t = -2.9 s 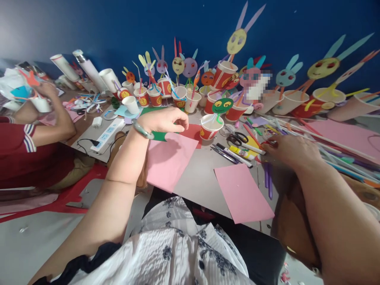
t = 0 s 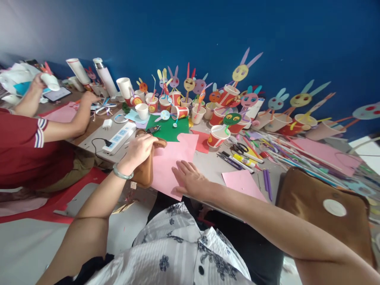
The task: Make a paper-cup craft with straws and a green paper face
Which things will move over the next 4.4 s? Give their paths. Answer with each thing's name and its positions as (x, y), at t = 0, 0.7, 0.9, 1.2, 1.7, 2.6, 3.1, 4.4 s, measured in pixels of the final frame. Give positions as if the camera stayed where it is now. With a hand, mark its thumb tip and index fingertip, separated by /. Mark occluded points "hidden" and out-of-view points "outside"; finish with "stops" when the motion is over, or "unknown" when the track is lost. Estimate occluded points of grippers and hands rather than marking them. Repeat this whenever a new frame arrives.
red paper cup with green paper face: (217, 138) (217, 138) (217, 138) (217, 138) (217, 138) (219, 135) (211, 142) (211, 146)
red paper cup with pale blue bunny face: (180, 112) (182, 112) (186, 111) (185, 106) (189, 108) stops
brown hot water bag: (144, 162) (148, 155) stops
left hand: (151, 142)/(159, 142) (181, 119)/(179, 116) (184, 114)/(184, 112) (190, 107)/(192, 107) (194, 111)/(198, 106) (218, 136)/(221, 123) (220, 135)/(216, 128) (226, 131)/(223, 133)
right hand: (174, 187)/(172, 167) (182, 192)/(177, 170) (182, 192)/(177, 170) (188, 192)/(182, 175) (235, 154)/(232, 155) (226, 126)/(227, 125) (222, 133)/(222, 135) (220, 136)/(220, 140)

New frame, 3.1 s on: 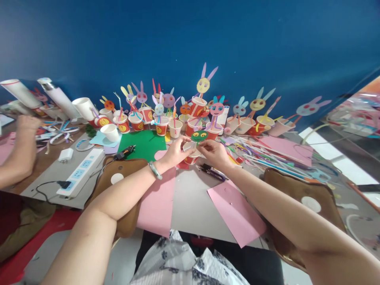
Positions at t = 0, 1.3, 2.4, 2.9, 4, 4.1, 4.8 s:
left hand: (196, 149)/(191, 142) (200, 147)/(198, 148) (203, 151)/(198, 148) (196, 145)/(192, 149) (194, 150)/(191, 147) (194, 150)/(191, 146) (195, 150)/(187, 147)
right hand: (197, 147)/(198, 147) (195, 151)/(197, 155) (195, 151)/(198, 156) (198, 154)/(198, 150) (225, 143)/(225, 146) (231, 144)/(229, 144) (230, 144)/(228, 143)

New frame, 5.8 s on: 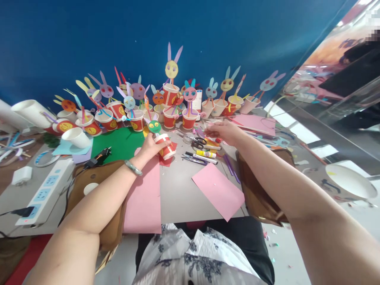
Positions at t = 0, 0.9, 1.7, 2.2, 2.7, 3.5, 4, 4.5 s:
lilac paper scrap: hidden hidden (211, 121) (193, 181) (189, 177) (182, 178) (181, 176) (179, 170)
left hand: (171, 141)/(160, 136) (196, 165)/(185, 173) (192, 168)/(185, 172) (182, 172)/(179, 175) (192, 177)/(182, 179) (178, 176)/(180, 174) (177, 172)/(179, 172) (175, 167)/(177, 165)
right hand: (203, 126)/(205, 131) (195, 168)/(192, 168) (213, 126)/(213, 129) (205, 182)/(199, 183) (210, 174)/(205, 174) (213, 172)/(211, 174) (216, 181)/(210, 180) (212, 176)/(213, 179)

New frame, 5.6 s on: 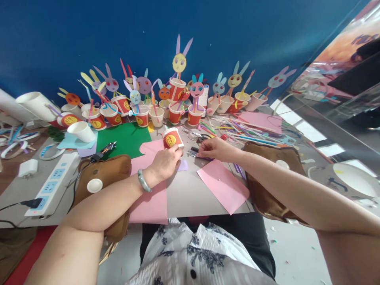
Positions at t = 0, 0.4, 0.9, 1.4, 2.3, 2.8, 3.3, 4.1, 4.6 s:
yellow glue tube: (212, 150) (212, 150) (212, 150) (212, 150) (210, 147) (216, 154) (198, 158) stops
left hand: (180, 160)/(182, 157) (203, 165)/(194, 168) (197, 160)/(192, 165) (199, 161)/(194, 166) (199, 164)/(192, 166) (197, 171)/(189, 173) (195, 171)/(190, 170) (188, 167)/(190, 164) (186, 167)/(191, 167)
right hand: (196, 154)/(201, 156) (193, 160)/(198, 165) (193, 159)/(198, 162) (194, 159)/(199, 164) (213, 150)/(213, 149) (208, 158)/(206, 154) (193, 167)/(189, 155) (195, 165)/(190, 154) (196, 164)/(191, 153)

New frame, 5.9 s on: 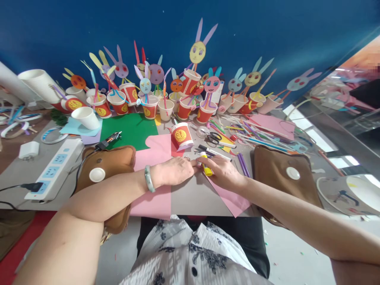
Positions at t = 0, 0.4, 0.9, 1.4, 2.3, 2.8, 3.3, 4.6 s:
yellow glue tube: (207, 168) (209, 168) (215, 167) (239, 144) hidden hidden (238, 148) (238, 148)
right hand: (204, 167)/(196, 161) (204, 170)/(198, 160) (215, 168)/(204, 156) (242, 150)/(233, 140) (223, 144)/(223, 144) (232, 153)/(231, 150) (218, 161)/(215, 159) (202, 161)/(202, 166)

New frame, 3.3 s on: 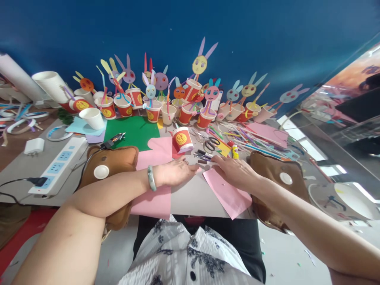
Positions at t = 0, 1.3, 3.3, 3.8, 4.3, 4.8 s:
dark pen: (204, 159) (200, 159) (202, 160) (197, 163) (202, 167) (202, 167)
right hand: (216, 165)/(213, 163) (201, 163)/(201, 168) (209, 165)/(210, 164) (202, 168)/(203, 168) (206, 160)/(208, 162) (208, 156)/(213, 162)

